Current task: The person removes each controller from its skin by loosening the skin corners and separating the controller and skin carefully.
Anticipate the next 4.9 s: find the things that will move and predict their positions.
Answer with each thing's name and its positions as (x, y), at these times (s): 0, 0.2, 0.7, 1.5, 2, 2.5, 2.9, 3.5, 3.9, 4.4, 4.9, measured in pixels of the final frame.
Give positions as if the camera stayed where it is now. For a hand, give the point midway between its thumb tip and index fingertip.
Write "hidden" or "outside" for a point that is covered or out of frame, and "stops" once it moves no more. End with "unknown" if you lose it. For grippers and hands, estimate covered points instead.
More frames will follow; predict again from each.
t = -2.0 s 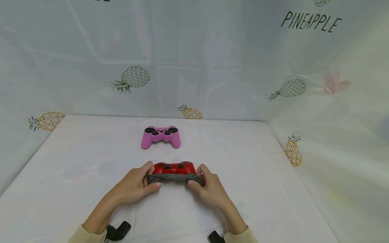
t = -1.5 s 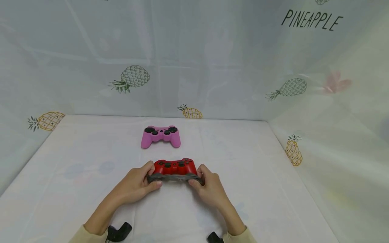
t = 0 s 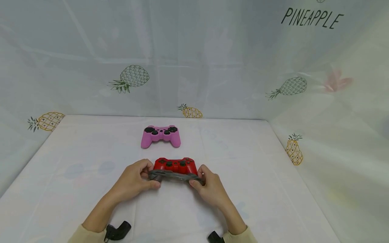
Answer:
gray silicone controller skin: (176, 176) (176, 177) (175, 177) (174, 182) (173, 184) (174, 185) (173, 187) (174, 186) (175, 184) (181, 172) (183, 168)
left hand: (156, 182) (155, 182) (154, 181) (157, 184) (156, 183) (160, 186) (158, 188) (161, 184) (159, 180) (163, 174) (166, 166)
right hand: (195, 183) (195, 183) (195, 184) (188, 190) (187, 190) (189, 189) (190, 190) (189, 188) (189, 183) (200, 177) (200, 170)

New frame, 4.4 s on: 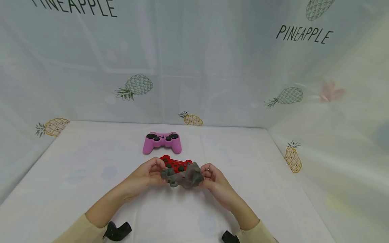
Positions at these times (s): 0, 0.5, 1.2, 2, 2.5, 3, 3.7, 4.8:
gray silicone controller skin: (182, 177) (184, 172) (188, 169) (191, 168) (195, 166) (205, 163) (224, 162) (239, 168)
left hand: (165, 178) (168, 170) (166, 169) (174, 166) (178, 169) (191, 167) (212, 161) (229, 168)
right hand: (200, 181) (201, 175) (209, 170) (211, 170) (213, 167) (223, 166) (243, 167) (256, 171)

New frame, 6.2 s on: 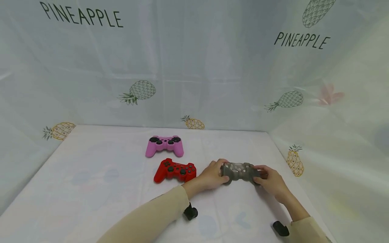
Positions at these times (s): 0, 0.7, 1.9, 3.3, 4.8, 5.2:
red game controller: (176, 171) (176, 171) (177, 171) (219, 147) (233, 149) (233, 149)
left hand: (230, 173) (223, 173) (163, 171) (208, 151) (222, 153) (219, 153)
right hand: (257, 176) (251, 171) (188, 177) (230, 149) (242, 150) (243, 150)

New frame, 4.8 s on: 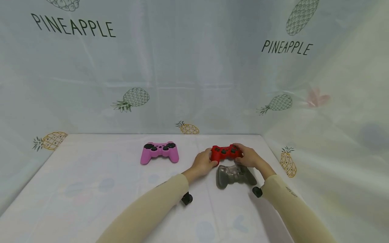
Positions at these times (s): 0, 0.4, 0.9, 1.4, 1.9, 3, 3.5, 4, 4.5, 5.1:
black controller in pink skin: (160, 151) (160, 151) (160, 151) (160, 151) (160, 151) (159, 150) (159, 151) (159, 153) (159, 158) (169, 164)
left hand: (216, 156) (214, 156) (197, 147) (157, 137) (145, 142) (148, 146) (147, 148) (147, 151) (148, 156) (159, 165)
right hand: (236, 153) (237, 153) (227, 143) (201, 145) (180, 147) (172, 148) (172, 151) (172, 153) (172, 156) (183, 166)

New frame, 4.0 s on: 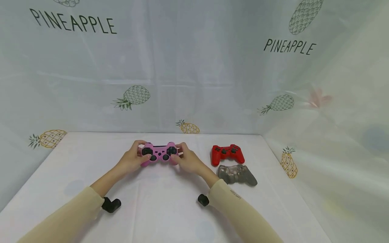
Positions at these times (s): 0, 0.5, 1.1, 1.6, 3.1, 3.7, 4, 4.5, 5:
black controller in pink skin: (160, 153) (159, 158) (170, 164) (174, 170) (177, 175) (177, 172) (177, 170) (176, 173) (176, 178)
left hand: (148, 151) (148, 156) (160, 165) (165, 172) (170, 175) (171, 172) (171, 171) (168, 174) (168, 176)
right hand: (173, 153) (173, 156) (184, 166) (189, 174) (188, 171) (187, 171) (188, 168) (192, 168) (185, 179)

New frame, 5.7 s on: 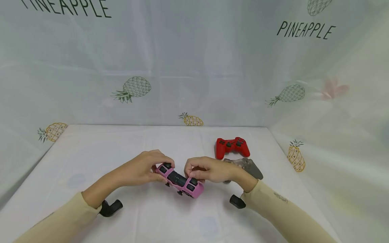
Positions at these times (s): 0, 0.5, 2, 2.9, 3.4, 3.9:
left hand: (170, 178) (171, 186) (172, 185) (174, 182) (175, 179) (176, 179)
right hand: (190, 181) (189, 184) (200, 186) (196, 175) (191, 177) (194, 177)

